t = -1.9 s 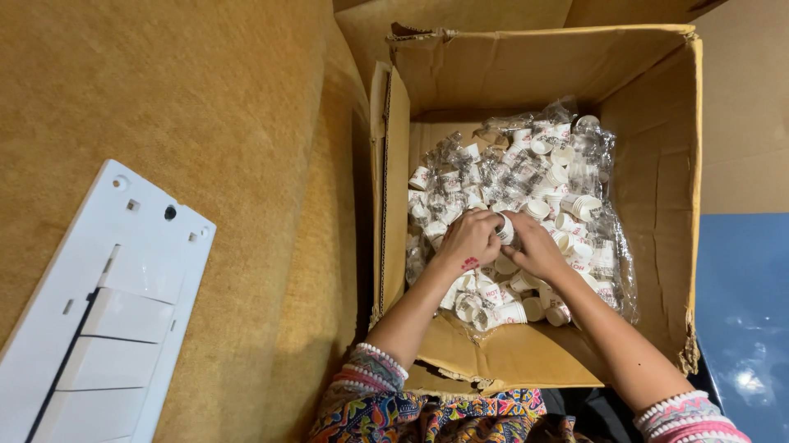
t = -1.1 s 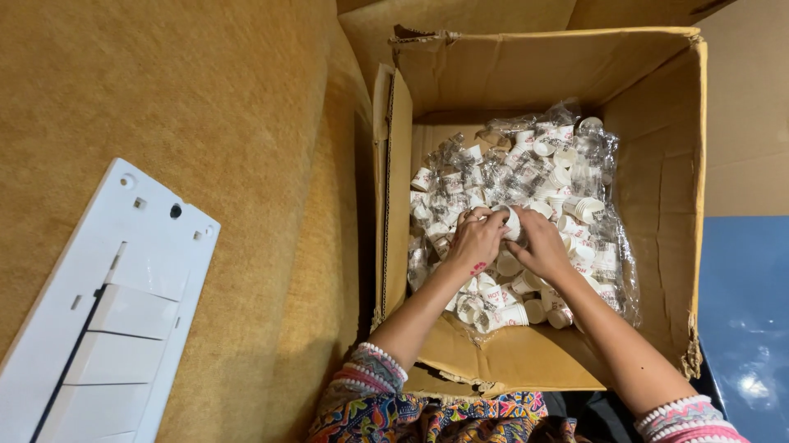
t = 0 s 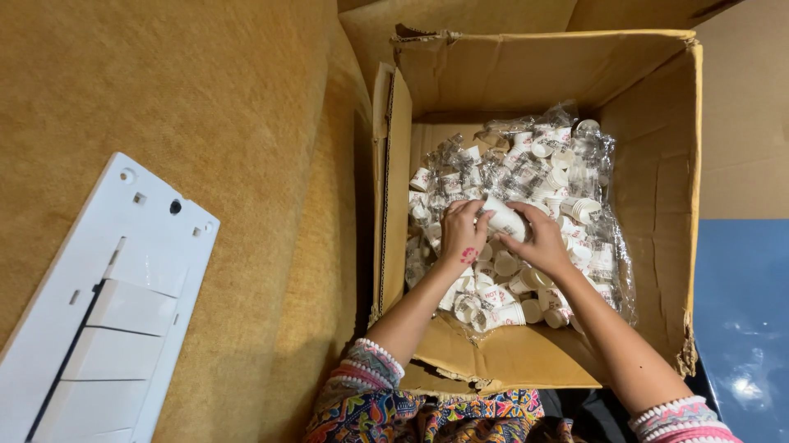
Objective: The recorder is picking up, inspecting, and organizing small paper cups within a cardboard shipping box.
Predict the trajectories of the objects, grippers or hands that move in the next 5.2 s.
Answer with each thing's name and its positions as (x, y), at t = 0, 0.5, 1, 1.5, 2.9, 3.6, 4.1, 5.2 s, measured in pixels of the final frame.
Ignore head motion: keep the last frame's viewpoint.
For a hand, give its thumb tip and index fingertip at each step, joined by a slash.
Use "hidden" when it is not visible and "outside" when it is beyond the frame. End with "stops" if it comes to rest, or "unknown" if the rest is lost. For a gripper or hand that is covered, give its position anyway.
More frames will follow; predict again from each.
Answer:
plastic-wrapped stack of paper cups: (503, 219) (519, 210) (592, 206) outside outside outside outside hidden
left hand: (494, 214)/(487, 208) (483, 221)/(487, 223) (535, 297)/(526, 261) (545, 344)/(561, 318) (549, 343)/(555, 321) (553, 342)/(559, 320) (554, 341)/(560, 318) (543, 347)/(530, 341)
right hand: (501, 239)/(511, 205) (510, 220)/(540, 197) (547, 216)/(590, 199) (725, 260)/outside (778, 279)/outside outside (780, 260)/outside (497, 242)/(486, 230)

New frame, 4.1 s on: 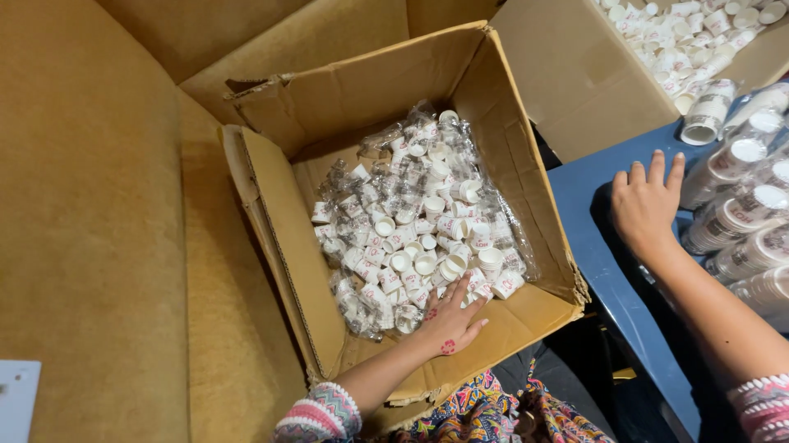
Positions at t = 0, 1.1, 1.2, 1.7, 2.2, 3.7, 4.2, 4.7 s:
short stack of white paper cups: hidden hidden hidden hidden (399, 244) (382, 225) (367, 216) (374, 215)
left hand: (482, 323)/(483, 299) (480, 330)/(469, 329) (481, 332)/(480, 318) (444, 283)/(445, 283) (403, 252)/(398, 249) (389, 225)/(372, 218) (366, 216)/(358, 209) (371, 214)/(365, 207)
right hand: (623, 184)/(631, 181) (410, 247)/(398, 239) (414, 256)/(399, 249) (431, 240)/(429, 233) (433, 235)/(432, 227) (412, 250)/(413, 241) (402, 259)/(392, 251) (418, 268)/(402, 244)

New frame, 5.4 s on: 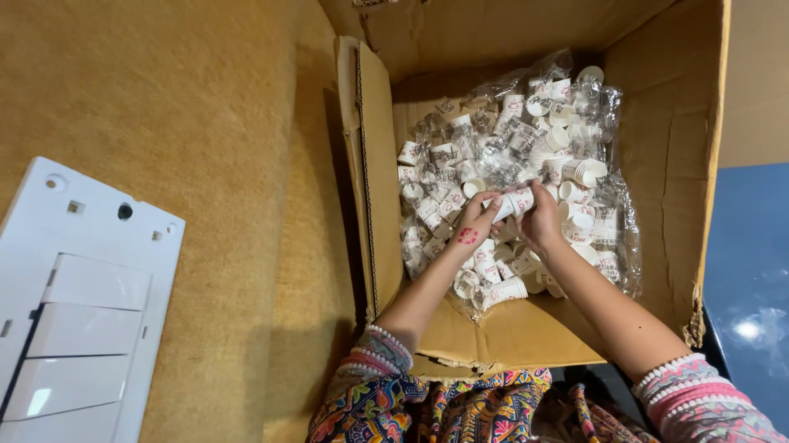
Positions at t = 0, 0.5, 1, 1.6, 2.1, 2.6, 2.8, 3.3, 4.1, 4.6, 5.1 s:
short stack of white paper cups: (509, 203) (485, 196) (457, 152) (474, 158) (480, 164) (475, 174) (460, 187) (433, 189) (456, 199) (474, 205) (461, 193)
left hand: (498, 200)/(499, 197) (501, 195)/(481, 190) (468, 157)/(461, 159) (481, 150)/(473, 153) (488, 158)/(480, 158) (476, 170)/(470, 166) (468, 182)/(462, 179) (443, 185)/(435, 180) (460, 196)/(453, 189) (472, 207)/(467, 195) (467, 194)/(458, 182)
right hand: (538, 180)/(522, 184) (556, 164)/(542, 168) (508, 203)/(506, 190) (510, 203)/(512, 202) (488, 218)/(488, 211) (488, 213)/(494, 210) (488, 212)/(491, 210) (501, 214)/(490, 200) (490, 191)/(482, 175) (501, 190)/(493, 177) (512, 189)/(517, 158)

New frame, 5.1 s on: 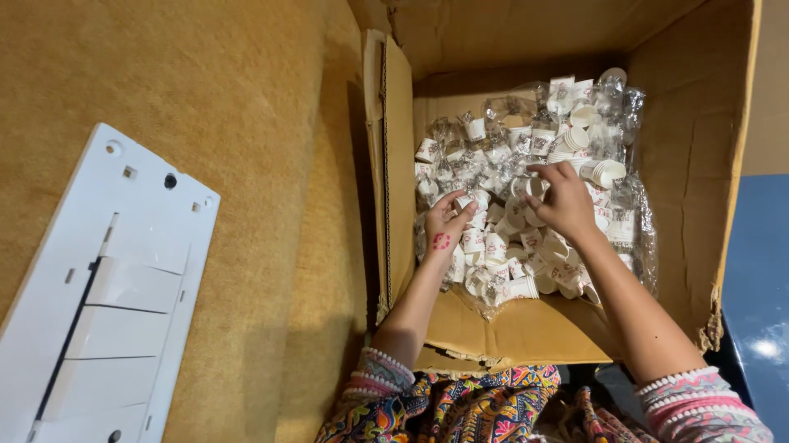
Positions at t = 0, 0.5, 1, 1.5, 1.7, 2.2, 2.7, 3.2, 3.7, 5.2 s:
short stack of white paper cups: (469, 203) (499, 194) (495, 194) (492, 185) (494, 184) (496, 192) (496, 192) (497, 192) (502, 192) (503, 187)
white paper cup with red print: (536, 187) (519, 184) (515, 189) hidden hidden hidden hidden hidden hidden hidden
left hand: (475, 205)/(466, 192) (497, 190)/(499, 186) (487, 192)/(479, 185) (492, 186)/(483, 174) (495, 184)/(485, 171) (497, 191)/(487, 178) (498, 192)/(488, 179) (498, 190)/(488, 177) stops
right hand: (520, 202)/(527, 170) (516, 191)/(514, 174) (521, 191)/(514, 173) (522, 181)/(513, 182) (512, 225)/(520, 222) (503, 234)/(517, 231) (501, 240)/(513, 235) (503, 223)/(519, 221) (514, 211)/(521, 191) (547, 196)/(545, 190)

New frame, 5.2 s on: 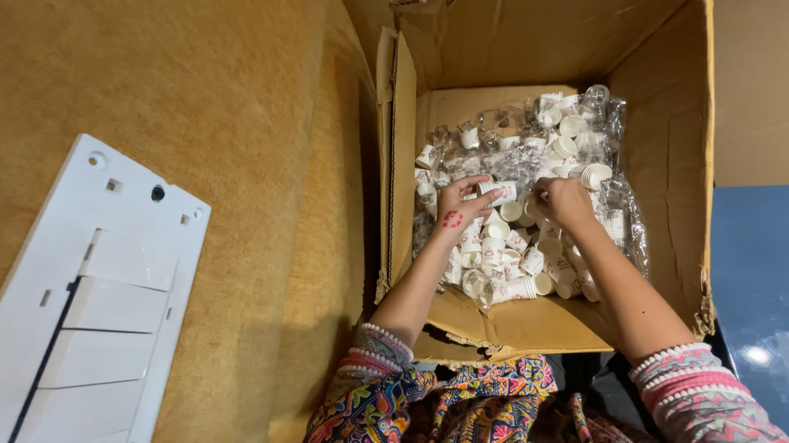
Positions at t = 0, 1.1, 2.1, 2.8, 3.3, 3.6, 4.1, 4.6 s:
short stack of white paper cups: (498, 192) (497, 186) (496, 183) (496, 188) (495, 179) (490, 177) (495, 176) (497, 180)
right hand: (541, 202)/(540, 196) (524, 179)/(531, 181) (531, 212)/(533, 198) (506, 217)/(519, 204) (516, 175)/(531, 158) (517, 177)/(526, 161) (535, 196)/(537, 174) (525, 204)/(532, 192)

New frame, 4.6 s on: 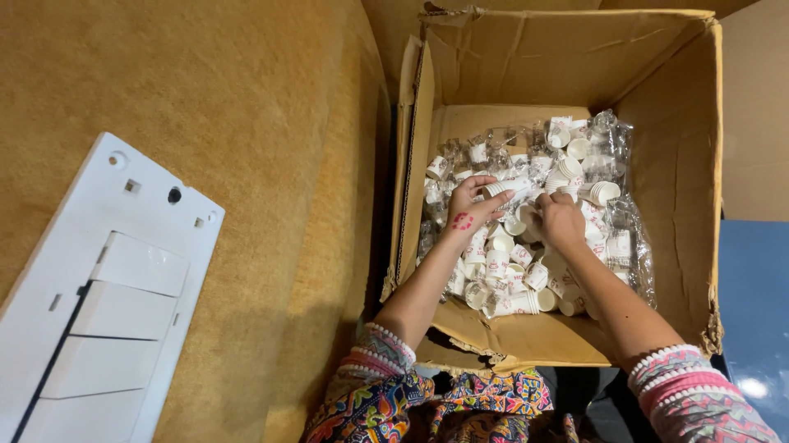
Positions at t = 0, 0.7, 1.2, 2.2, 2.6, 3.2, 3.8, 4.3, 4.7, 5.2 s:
white paper cup with red print: hidden (547, 171) (544, 173) (530, 175) (522, 179) hidden hidden hidden hidden hidden
white paper cup with red print: hidden hidden hidden hidden hidden hidden (570, 194) (563, 177) (566, 170) (532, 189)
right hand: (533, 215)/(540, 204) (551, 185)/(559, 187) (541, 186)/(548, 186) (543, 190)/(540, 180) (540, 195)/(535, 186) (525, 222)/(529, 214) (569, 198)/(584, 197) (550, 188)/(568, 168) (564, 174)/(574, 151) (542, 194)/(535, 172)

